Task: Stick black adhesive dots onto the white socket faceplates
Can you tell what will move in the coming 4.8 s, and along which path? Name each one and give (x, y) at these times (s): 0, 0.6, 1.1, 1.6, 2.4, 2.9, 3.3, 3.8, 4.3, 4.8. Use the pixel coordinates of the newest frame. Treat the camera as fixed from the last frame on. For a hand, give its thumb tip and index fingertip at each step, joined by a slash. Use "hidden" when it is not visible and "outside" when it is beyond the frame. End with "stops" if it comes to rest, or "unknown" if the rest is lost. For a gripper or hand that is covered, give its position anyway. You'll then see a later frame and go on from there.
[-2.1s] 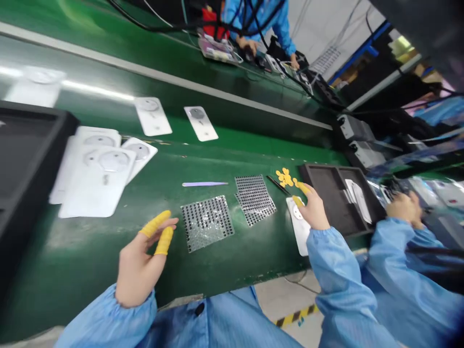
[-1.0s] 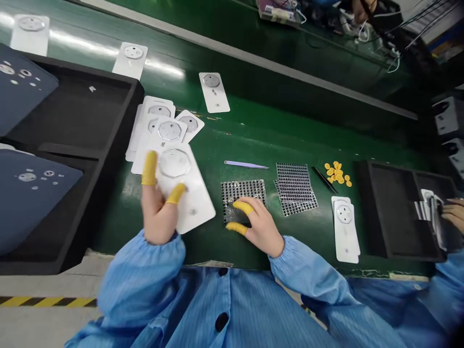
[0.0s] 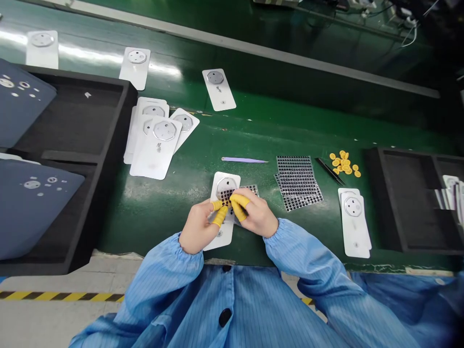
white faceplate with round grey module: (222, 211) (215, 221) (218, 222) (220, 226) (182, 224) (217, 236) (212, 236) (190, 227) (216, 235) (217, 232)
clear sheet of black adhesive dots: (239, 201) (237, 193) (237, 193) (237, 193) (235, 196) (234, 194) (236, 195) (233, 197) (234, 187) (234, 187)
left hand: (227, 212)/(230, 208) (213, 231)/(188, 189) (217, 238)/(191, 193) (224, 237)/(206, 196) (185, 206)/(179, 190) (218, 219)/(226, 212) (212, 220)/(219, 223) (196, 214)/(196, 198) (207, 231)/(205, 207) (204, 230)/(208, 229)
right hand: (235, 204)/(228, 199) (224, 217)/(202, 209) (224, 231)/(208, 212) (227, 233)/(210, 213) (239, 214)/(227, 206) (233, 216)/(222, 212) (228, 215)/(220, 205) (234, 202)/(228, 199) (216, 233)/(203, 221) (219, 235)/(202, 210)

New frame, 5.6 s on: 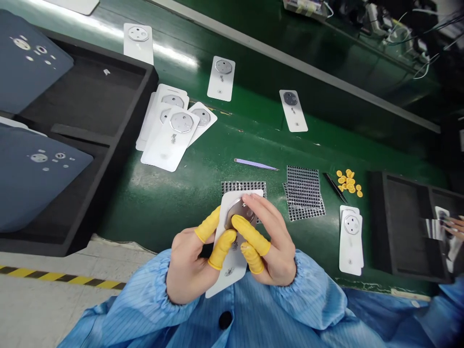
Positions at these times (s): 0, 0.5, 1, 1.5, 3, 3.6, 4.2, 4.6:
white faceplate with round grey module: (231, 242) (233, 244) (234, 243) (237, 255) (272, 266) (351, 238) stops
white faceplate with round grey module: (294, 110) (294, 110) (294, 110) (294, 110) (294, 110) (294, 110) (292, 134) (196, 218)
left hand: (234, 241)/(234, 239) (233, 232)/(236, 227) (238, 240)/(242, 230) (244, 240)/(247, 228) (285, 249)/(278, 242) (251, 192)/(244, 180) (244, 179)/(225, 154) (209, 215)/(204, 210)
right hand: (248, 248)/(235, 223) (250, 238)/(238, 214) (246, 245)/(235, 229) (265, 237)/(246, 223) (288, 225)/(281, 217) (355, 174)/(359, 165) (290, 157)/(288, 154) (247, 214)/(243, 205)

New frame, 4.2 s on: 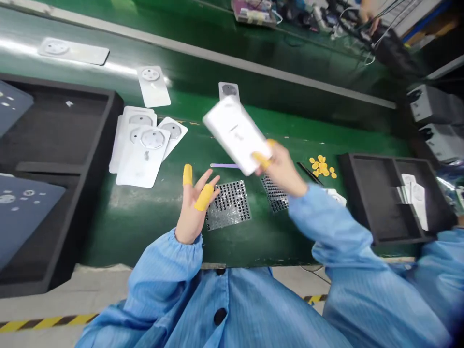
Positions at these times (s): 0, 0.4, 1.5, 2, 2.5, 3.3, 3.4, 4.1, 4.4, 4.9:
white faceplate with round grey module: (238, 135) (168, 229) (204, 222) (211, 235) (213, 233) (219, 239) (217, 239) (199, 233) (178, 224) (217, 238)
clear sheet of black adhesive dots: (228, 204) (225, 195) (221, 207) (221, 190) (221, 190) (221, 190) (221, 190) (221, 190) (224, 192) (232, 199)
left hand: (212, 182)/(195, 162) (187, 221)/(186, 218) (210, 221)/(207, 213) (212, 250)/(188, 207) (214, 248)/(185, 205) (215, 243)/(191, 200) (216, 245)/(190, 201) (193, 213)/(183, 202) (174, 207)/(148, 192) (224, 221)/(225, 215)
right hand: (257, 154)/(257, 152) (229, 214)/(222, 206) (225, 202)/(220, 201) (214, 230)/(199, 221) (215, 244)/(199, 223) (227, 241)/(211, 218) (225, 243)/(207, 221) (226, 214)/(221, 194) (229, 205)/(221, 196) (234, 219)/(225, 212)

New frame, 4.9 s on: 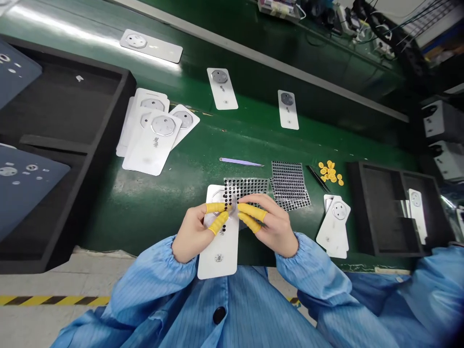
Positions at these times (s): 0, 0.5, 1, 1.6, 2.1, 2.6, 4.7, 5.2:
white faceplate with round grey module: (219, 233) (216, 227) (202, 226) (216, 233) (217, 236) (226, 228) hidden hidden
white faceplate with round grey module: (288, 109) (288, 109) (288, 109) (288, 109) (288, 109) (288, 109) hidden (215, 214)
clear sheet of black adhesive dots: (245, 196) (243, 196) (242, 191) (242, 191) (242, 191) (242, 191) (242, 200) (239, 205)
left hand: (232, 217)/(232, 211) (216, 218)/(227, 211) (199, 213)/(187, 185) (215, 230)/(216, 232) (214, 234)/(218, 232) (224, 215)/(217, 196) unknown
right hand: (243, 216)/(236, 209) (234, 208)/(229, 203) (237, 204)/(230, 200) (230, 231)/(216, 212) (231, 235)/(219, 214) (238, 213)/(246, 182) (224, 225)/(228, 208) (235, 221)/(232, 212)

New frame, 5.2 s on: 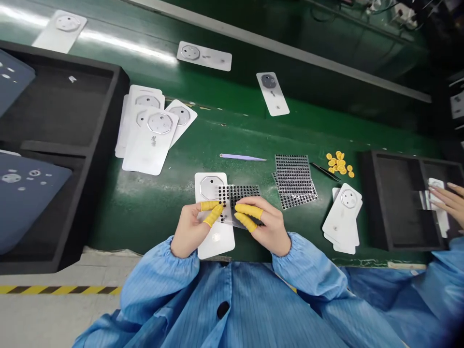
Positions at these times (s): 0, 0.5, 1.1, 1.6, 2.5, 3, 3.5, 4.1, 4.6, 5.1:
white faceplate with round grey module: (215, 215) (212, 211) (216, 220) (214, 221) (212, 220) (214, 225) (220, 225) (229, 224) (231, 230) (234, 231)
clear sheet of black adhesive dots: (239, 204) (237, 203) (242, 195) (242, 195) (239, 200) (236, 201) (237, 210) stops
left hand: (228, 208)/(227, 208) (216, 214)/(219, 205) (226, 232)/(201, 190) (224, 235)/(194, 190) (222, 210)/(220, 204) (217, 217)/(225, 211) unknown
right hand: (237, 220)/(232, 211) (236, 203)/(231, 200) (229, 217)/(211, 208) (220, 241)/(209, 209) (236, 218)/(228, 208) (230, 212)/(223, 208) (227, 214)/(217, 209) (229, 240)/(217, 218) (230, 236)/(218, 208) (246, 210)/(253, 187)

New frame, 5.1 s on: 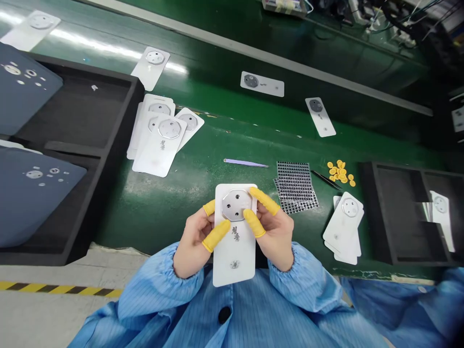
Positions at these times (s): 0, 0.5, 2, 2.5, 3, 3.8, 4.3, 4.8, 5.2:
white faceplate with round grey module: (235, 234) (230, 236) (343, 220) stops
white faceplate with round grey module: (320, 117) (320, 117) (320, 117) hidden hidden (154, 137) (158, 140) (151, 131) (151, 131)
white faceplate with round grey module: (262, 84) (262, 84) (262, 84) (262, 84) (262, 84) (293, 91) (300, 87) (161, 181) (185, 265)
left hand: (235, 225)/(236, 207) (232, 218)/(233, 222) (227, 193)/(225, 182) (228, 183)/(227, 177) (224, 176)/(221, 160) (152, 145)/(130, 115) (162, 149)/(150, 126) (176, 167)/(149, 135) (222, 219)/(221, 214)
right hand: (248, 213)/(255, 191) (243, 223)/(249, 203) (354, 187)/(360, 178) unknown

